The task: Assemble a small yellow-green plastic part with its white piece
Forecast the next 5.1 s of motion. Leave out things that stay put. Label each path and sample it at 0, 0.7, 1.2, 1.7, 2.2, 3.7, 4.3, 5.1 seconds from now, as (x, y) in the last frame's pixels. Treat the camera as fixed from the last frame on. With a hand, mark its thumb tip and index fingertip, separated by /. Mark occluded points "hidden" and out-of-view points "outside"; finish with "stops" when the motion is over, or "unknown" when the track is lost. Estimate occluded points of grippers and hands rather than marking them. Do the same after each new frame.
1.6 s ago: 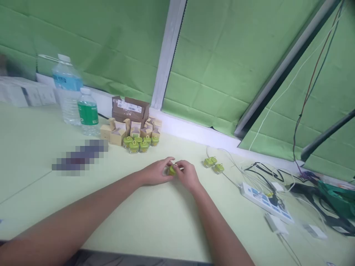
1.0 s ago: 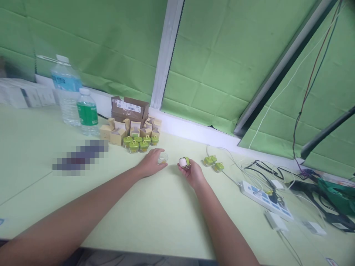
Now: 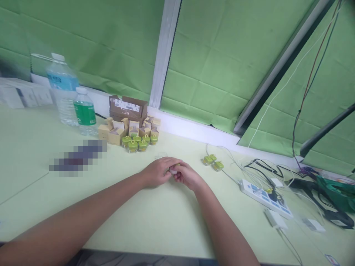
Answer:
yellow-green plastic cap: (174, 164) (173, 167) (174, 166) (171, 160) (170, 159) (164, 154) (172, 161) (175, 161)
left hand: (170, 171)/(183, 163) (166, 168)/(180, 162) (170, 173)/(180, 165) (171, 167)/(174, 159) (171, 165)/(174, 157) (167, 160)/(167, 152) (170, 166)/(175, 158) (170, 161)/(173, 162)
right hand: (172, 169)/(172, 168) (170, 173)/(170, 172) (173, 172)/(171, 170) (179, 167)/(177, 165) (175, 161)/(176, 165) (179, 162)/(177, 158) (174, 161)/(173, 161) (174, 161)/(175, 161)

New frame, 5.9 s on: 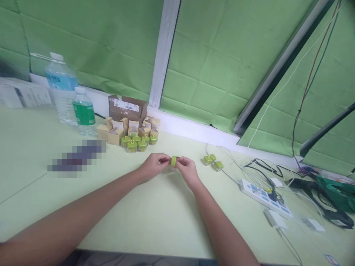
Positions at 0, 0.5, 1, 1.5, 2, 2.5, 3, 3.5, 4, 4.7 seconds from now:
yellow-green plastic cap: (174, 161) (171, 163) (169, 165) (167, 162) (160, 166) (160, 167) stops
left hand: (170, 162)/(173, 164) (172, 170)/(178, 156) (172, 170)/(177, 164) (172, 168)/(171, 160) (164, 171)/(167, 163) (164, 171)/(170, 160) (168, 177)/(173, 159) (161, 149)/(161, 149) (161, 151)/(161, 154) (163, 153)/(162, 156)
right hand: (172, 161)/(173, 162) (173, 165)/(174, 165) (173, 167)/(175, 168) (181, 158)/(183, 161) (178, 160)/(181, 163) (174, 165)/(173, 165) (174, 164)/(173, 165) (180, 160)/(177, 161) (174, 164)/(174, 166) (162, 178)/(161, 179)

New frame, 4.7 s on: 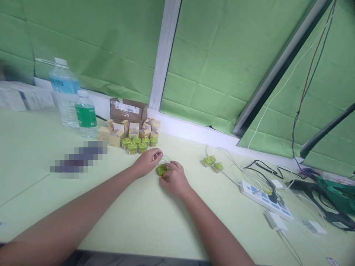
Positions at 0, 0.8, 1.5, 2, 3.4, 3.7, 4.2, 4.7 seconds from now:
left hand: (163, 155)/(162, 158) (163, 155)/(162, 158) (163, 156)/(162, 159) (164, 156)/(163, 160) (164, 157)/(163, 160) (164, 157)/(163, 161) (165, 159)/(164, 162) (168, 171)/(167, 171)
right hand: (162, 179)/(161, 181) (177, 165)/(176, 166) (173, 182)/(170, 185) (178, 164)/(175, 166) (175, 167)/(173, 166) (177, 164)/(177, 165) stops

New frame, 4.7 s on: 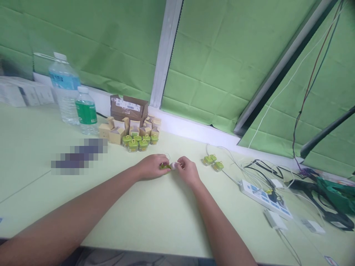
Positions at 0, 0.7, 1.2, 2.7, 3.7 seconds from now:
yellow-green plastic cap: (165, 166) (166, 170) (167, 169) (167, 159) (169, 162)
left hand: (169, 169)/(167, 169) (165, 172)/(164, 174) (168, 172)/(173, 170) (168, 163)/(171, 157) (170, 166)/(174, 160)

